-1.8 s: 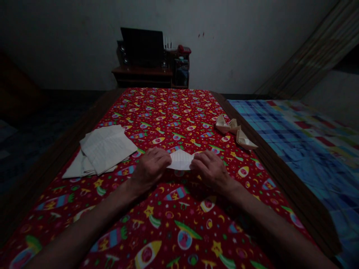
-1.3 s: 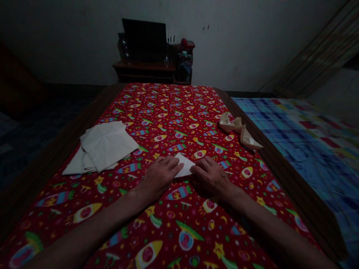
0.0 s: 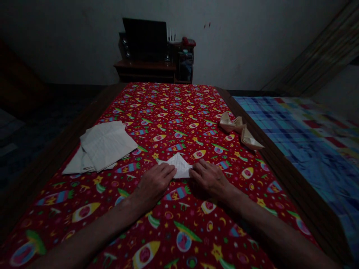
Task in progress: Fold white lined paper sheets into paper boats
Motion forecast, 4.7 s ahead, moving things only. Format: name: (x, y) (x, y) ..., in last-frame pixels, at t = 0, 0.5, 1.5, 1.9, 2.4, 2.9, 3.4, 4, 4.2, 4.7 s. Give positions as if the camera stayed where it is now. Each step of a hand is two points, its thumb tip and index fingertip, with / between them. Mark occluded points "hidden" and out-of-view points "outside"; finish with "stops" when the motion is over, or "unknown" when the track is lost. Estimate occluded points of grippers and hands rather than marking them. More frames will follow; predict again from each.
folded white lined paper: (179, 167) (179, 165) (177, 164) (177, 162) (176, 161) (177, 164) (172, 163) (169, 160) (170, 156) (176, 163)
left hand: (170, 178)/(178, 171) (170, 170)/(168, 173) (166, 162)/(164, 159) (181, 187)/(187, 171) (182, 189)/(185, 176) (163, 181)/(169, 168) (156, 173)/(162, 162) (169, 166)/(167, 156) (172, 163)/(172, 162) (170, 163)/(174, 162)
right hand: (192, 174)/(193, 174) (192, 170)/(195, 176) (192, 168)/(196, 173) (192, 168)/(196, 174) (189, 182)/(180, 170) (194, 189)/(186, 175) (179, 173)/(176, 171) (179, 167)/(176, 165) (178, 168)/(174, 168) (182, 162)/(182, 160)

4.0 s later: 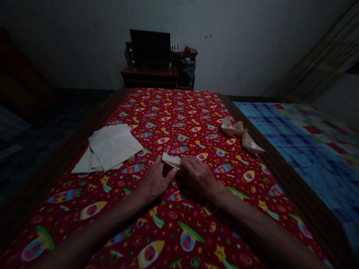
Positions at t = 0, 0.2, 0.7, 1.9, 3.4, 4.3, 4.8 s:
folded white lined paper: (173, 161) (174, 158) (180, 165) (180, 171) stops
left hand: (173, 168)/(171, 158) (176, 164)/(175, 164) (174, 165)/(177, 164) (174, 173)/(181, 168) (173, 175)/(181, 165) (174, 175)/(175, 176) (173, 176)/(179, 176)
right hand: (183, 168)/(180, 167) (182, 170)/(178, 169) (186, 164)/(185, 162) (189, 170)/(187, 169) (186, 175)/(183, 172) stops

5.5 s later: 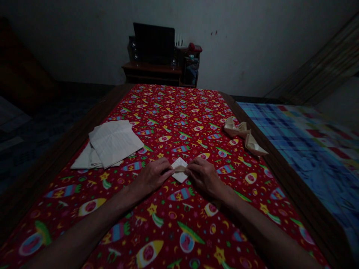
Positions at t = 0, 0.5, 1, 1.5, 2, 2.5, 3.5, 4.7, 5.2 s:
folded white lined paper: (179, 170) (179, 170) (181, 173) (180, 171) (179, 170) (181, 169) (177, 172) (177, 170) (171, 171)
left hand: (173, 171)/(173, 172) (170, 166)/(167, 169) (172, 171)/(183, 165) (162, 179)/(182, 166) (155, 180)/(171, 169) (174, 163)/(169, 168) (175, 161)/(179, 158) (174, 181)/(174, 179) (161, 180)/(167, 176)
right hand: (187, 171)/(186, 173) (188, 166)/(190, 170) (188, 166)/(191, 169) (190, 181)/(180, 171) (195, 181)/(187, 172) (191, 175)/(187, 176) (189, 170)/(187, 165) (190, 179)/(181, 170) (181, 176)/(178, 174)

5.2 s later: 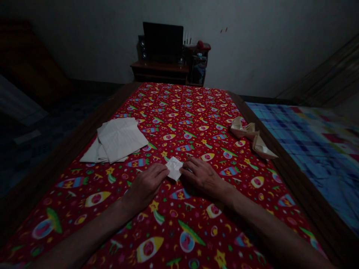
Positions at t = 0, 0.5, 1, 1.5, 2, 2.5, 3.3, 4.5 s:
left hand: (163, 178)/(170, 174) (166, 172)/(166, 174) (164, 166)/(161, 171) (164, 168)/(162, 172) (164, 170)/(160, 174) (163, 170)/(160, 169) (174, 186)/(180, 169) (165, 172)/(168, 165)
right hand: (184, 175)/(180, 172) (183, 171)/(181, 173) (183, 166)/(186, 170) (182, 165)/(187, 169) (181, 165)/(186, 169) (181, 164)/(186, 168) (181, 169)/(179, 167) (179, 172)/(178, 171)

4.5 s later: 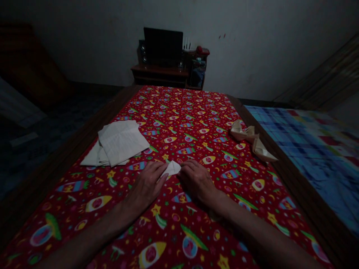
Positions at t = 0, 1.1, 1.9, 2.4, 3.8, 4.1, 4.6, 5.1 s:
folded white lined paper: (172, 169) (176, 175) (180, 186) (179, 187) (178, 186) (173, 182) (171, 179) (177, 178)
left hand: (167, 175)/(170, 168) (173, 177)/(172, 180) (176, 177)/(179, 175) (176, 178)/(179, 175) (175, 175)/(175, 183) (173, 174)/(170, 181) (170, 170)/(173, 180) (180, 186)/(175, 166)
right hand: (181, 175)/(179, 174) (181, 174)/(179, 176) (182, 173)/(187, 182) (181, 176)/(184, 183) (182, 174)/(186, 183) (180, 181)/(176, 175) (181, 187)/(172, 179) (181, 183)/(180, 181)

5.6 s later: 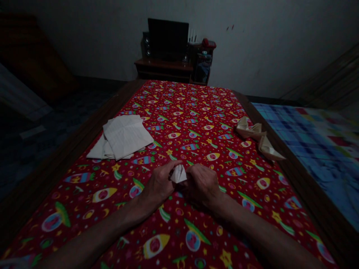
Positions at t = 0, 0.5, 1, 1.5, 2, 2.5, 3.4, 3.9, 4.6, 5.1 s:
left hand: (178, 177)/(183, 163) (174, 178)/(183, 171) (176, 179)/(186, 171) (176, 183)/(183, 176) (176, 184)/(178, 184) (176, 181)/(176, 183) (176, 193)/(188, 182) (181, 195)/(187, 176) (172, 202)/(186, 191) (182, 171)/(179, 170)
right hand: (186, 176)/(188, 178) (189, 176)/(187, 177) (191, 179)/(188, 176) (191, 182)/(186, 175) (192, 182)/(189, 181) (191, 181)/(191, 182) (193, 190)/(187, 182) (186, 186)/(184, 173) (193, 199)/(185, 188) (189, 182)/(190, 182)

